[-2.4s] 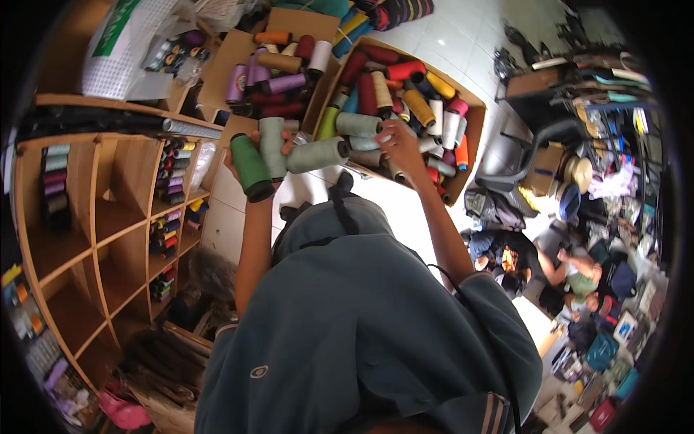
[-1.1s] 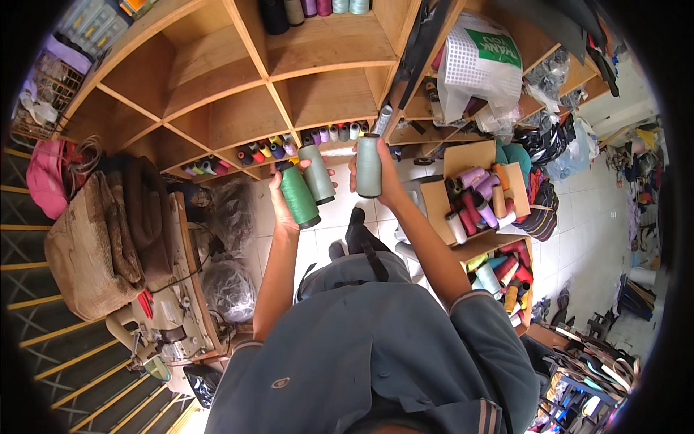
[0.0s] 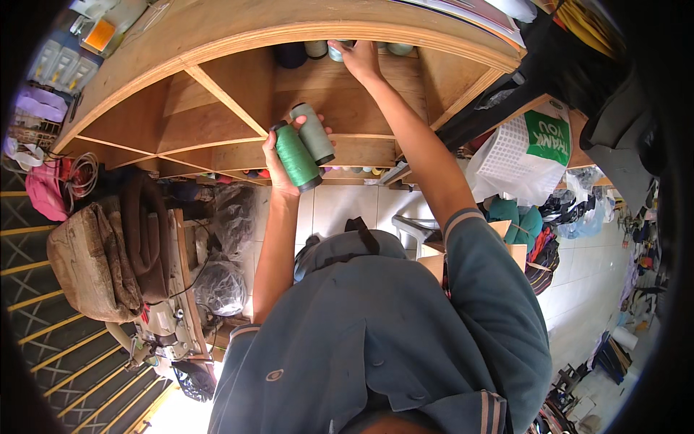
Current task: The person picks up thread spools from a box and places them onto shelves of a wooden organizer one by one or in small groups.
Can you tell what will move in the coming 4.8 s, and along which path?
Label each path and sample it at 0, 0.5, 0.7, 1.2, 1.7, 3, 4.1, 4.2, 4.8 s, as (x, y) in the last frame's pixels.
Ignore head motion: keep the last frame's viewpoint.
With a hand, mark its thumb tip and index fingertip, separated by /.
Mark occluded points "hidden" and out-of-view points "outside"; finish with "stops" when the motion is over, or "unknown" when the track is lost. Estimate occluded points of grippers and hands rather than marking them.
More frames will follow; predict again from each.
green thread spool: (296, 156) (288, 154) (288, 157) (280, 161) (290, 164) (284, 171) (286, 172) (284, 172) (302, 109)
gray-green thread spool: (313, 133) (305, 131) (306, 135) (298, 140) (310, 146) (303, 152) (304, 154) (304, 152) (279, 77)
gray-green thread spool: (339, 49) (327, 51) (318, 52) (295, 57) (270, 63) stops
dark blue thread spool: (290, 54) (290, 54) (290, 54) (282, 64) (326, 67) (354, 67) (336, 79) (339, 81) (333, 85)
left hand: (267, 132)/(304, 118) (263, 124)/(304, 112) (259, 128)/(302, 117) (255, 132)/(297, 123) (268, 134)/(311, 127) (260, 142)/(303, 134) (263, 145)/(305, 135) (261, 144)/(305, 133) (319, 97)/(307, 79)
right hand: (326, 44)/(340, 30) (322, 39)/(337, 21) (290, 43)/(293, 29) (285, 56)/(300, 28) (306, 58)/(314, 41) (331, 52)/(337, 40) (311, 56)/(322, 41) (316, 59)/(332, 48) (324, 68)/(337, 54)

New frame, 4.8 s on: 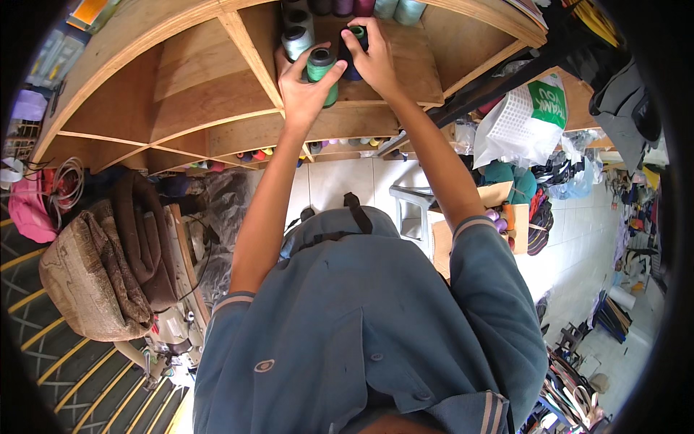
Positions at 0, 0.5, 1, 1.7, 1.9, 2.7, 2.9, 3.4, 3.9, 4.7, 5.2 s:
gray-green thread spool: (296, 43) (302, 53) (297, 53) (298, 51) (302, 50) (294, 53) (301, 50) (299, 52) (299, 52) (309, 40) (343, 8)
gray-green thread spool: (297, 20) (297, 20) (297, 20) (297, 20) (297, 20) (297, 20) (297, 20) (328, 18) (320, 8) stops
light purple thread spool: (343, 7) (343, 7) (343, 7) (357, 15) (383, 33) (387, 40) stops
left hand: (341, 63)/(327, 46) (354, 81)/(330, 56) (351, 84)/(326, 56) (349, 83)/(324, 58) (350, 82)/(325, 58) (348, 81)/(321, 59) (352, 81)/(326, 58) (349, 83)/(325, 60) (350, 85)/(326, 61) (349, 84)/(329, 64) (349, 85)/(330, 68)
right hand: (340, 35)/(353, 23) (357, 8)/outside outside outside (368, 2)/outside (358, 6)/outside (314, 17)/(297, 6) (331, 3)/outside outside (312, 33)/(312, 18) (322, 10)/outside

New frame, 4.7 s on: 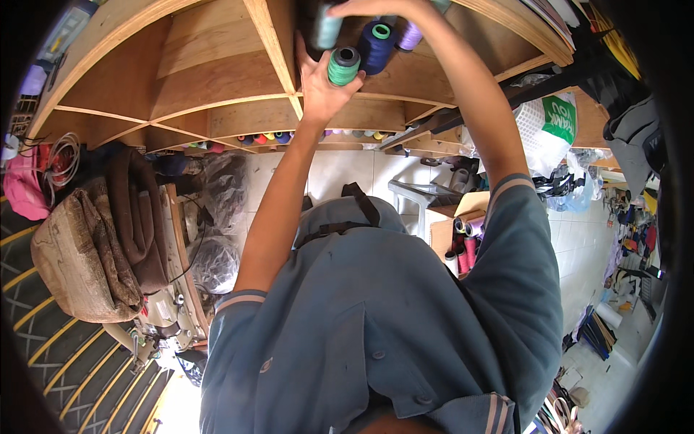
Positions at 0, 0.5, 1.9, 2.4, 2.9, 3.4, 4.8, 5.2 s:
gray-green thread spool: (326, 26) outside stops
magenta thread spool: hidden hidden outside (328, 30) (321, 34) stops
right hand: (330, 19)/(332, 4) outside outside (327, 19)/(333, 1) (327, 4)/outside outside outside outside

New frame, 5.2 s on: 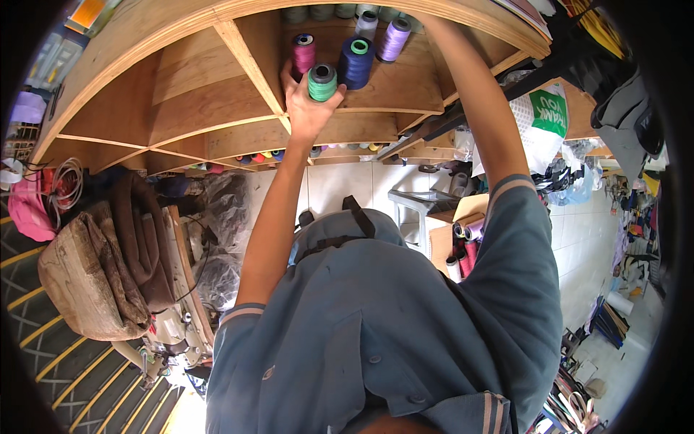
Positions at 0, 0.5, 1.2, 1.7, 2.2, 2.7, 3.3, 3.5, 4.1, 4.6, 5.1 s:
light purple thread spool: (394, 39) (394, 39) (394, 39) (394, 39) (401, 28) (320, 20) stops
pale lavender-gray thread spool: (367, 25) (367, 25) (367, 25) (367, 25) (367, 25) (367, 25) (367, 25) (367, 25) (408, 26) (419, 30) hidden
magenta thread spool: (304, 53) (304, 53) (293, 25) stops
right hand: outside (318, 40)/(318, 26) (292, 17)/(293, 2) (321, 10)/outside (399, 22)/(397, 5) outside outside (355, 9)/outside (402, 8)/(407, 4) (424, 8)/(423, 5) (421, 21)/(426, 13)

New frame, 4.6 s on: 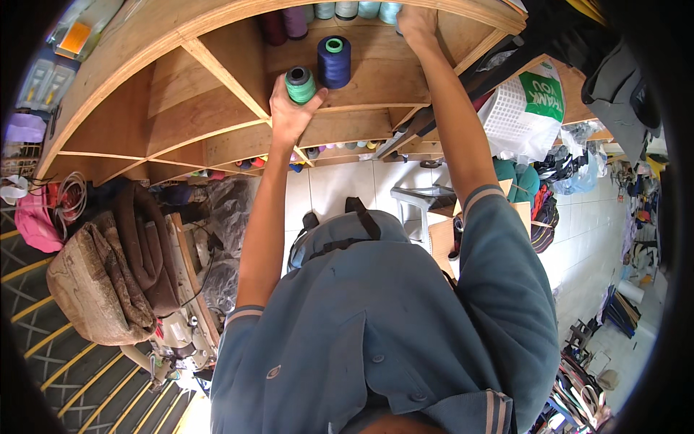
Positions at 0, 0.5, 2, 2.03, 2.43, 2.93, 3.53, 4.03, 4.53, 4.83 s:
green thread spool: (300, 85) (302, 83) (300, 85) (300, 84) (304, 83) (300, 85) (290, 89) (289, 70) (271, 63) (274, 62)
dark blue thread spool: (334, 62) (334, 62) (334, 62) (334, 62) (334, 62) (333, 60) (274, 39) stops
left hand: (325, 90)/(304, 82) (327, 90)/(306, 79) (326, 89)/(305, 76) (325, 89)/(305, 77) (328, 89)/(309, 82) (324, 91)/(307, 81) (315, 88)/(295, 91) (311, 85)/(272, 67) (313, 107)/(292, 89) (328, 114)/(319, 90)
right hand: (405, 1)/outside (405, 15)/(410, 6) outside outside outside (320, 79)/(335, 50) (270, 53)/(283, 22) (289, 86)/(298, 67) (274, 82)/(284, 60) (312, 87)/(316, 73)

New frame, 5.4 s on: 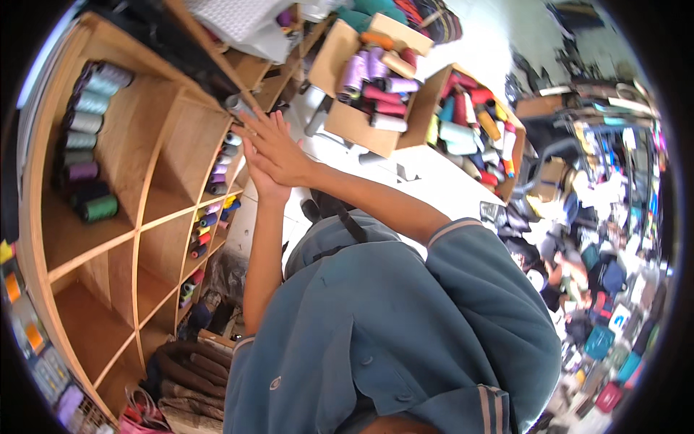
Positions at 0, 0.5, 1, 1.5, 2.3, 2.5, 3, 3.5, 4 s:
purple thread spool: (401, 85) (401, 85) (401, 85) (390, 89) (362, 107) (362, 116) (353, 107) (365, 93) (406, 96)
purple thread spool: (375, 63) (375, 63) (375, 63) (375, 63) (375, 63) (375, 63) (376, 78) (388, 80) (428, 92)
left hand: (244, 139)/(267, 116) (421, 142)/(420, 122) (392, 99)/(394, 79) (385, 103)/(374, 88) (361, 99)/(355, 101) (364, 108)/(358, 110) (359, 99)/(352, 101) (374, 80)/(357, 77) (412, 88)/(404, 82)
right hand: (251, 159)/(241, 129) (418, 139)/(421, 114) (485, 132)/(458, 126) (417, 87)/(409, 89) (367, 97)/(362, 77) (363, 97)/(360, 79) (371, 85)/(380, 75) (391, 96)/(386, 80) (428, 106)/(414, 98)

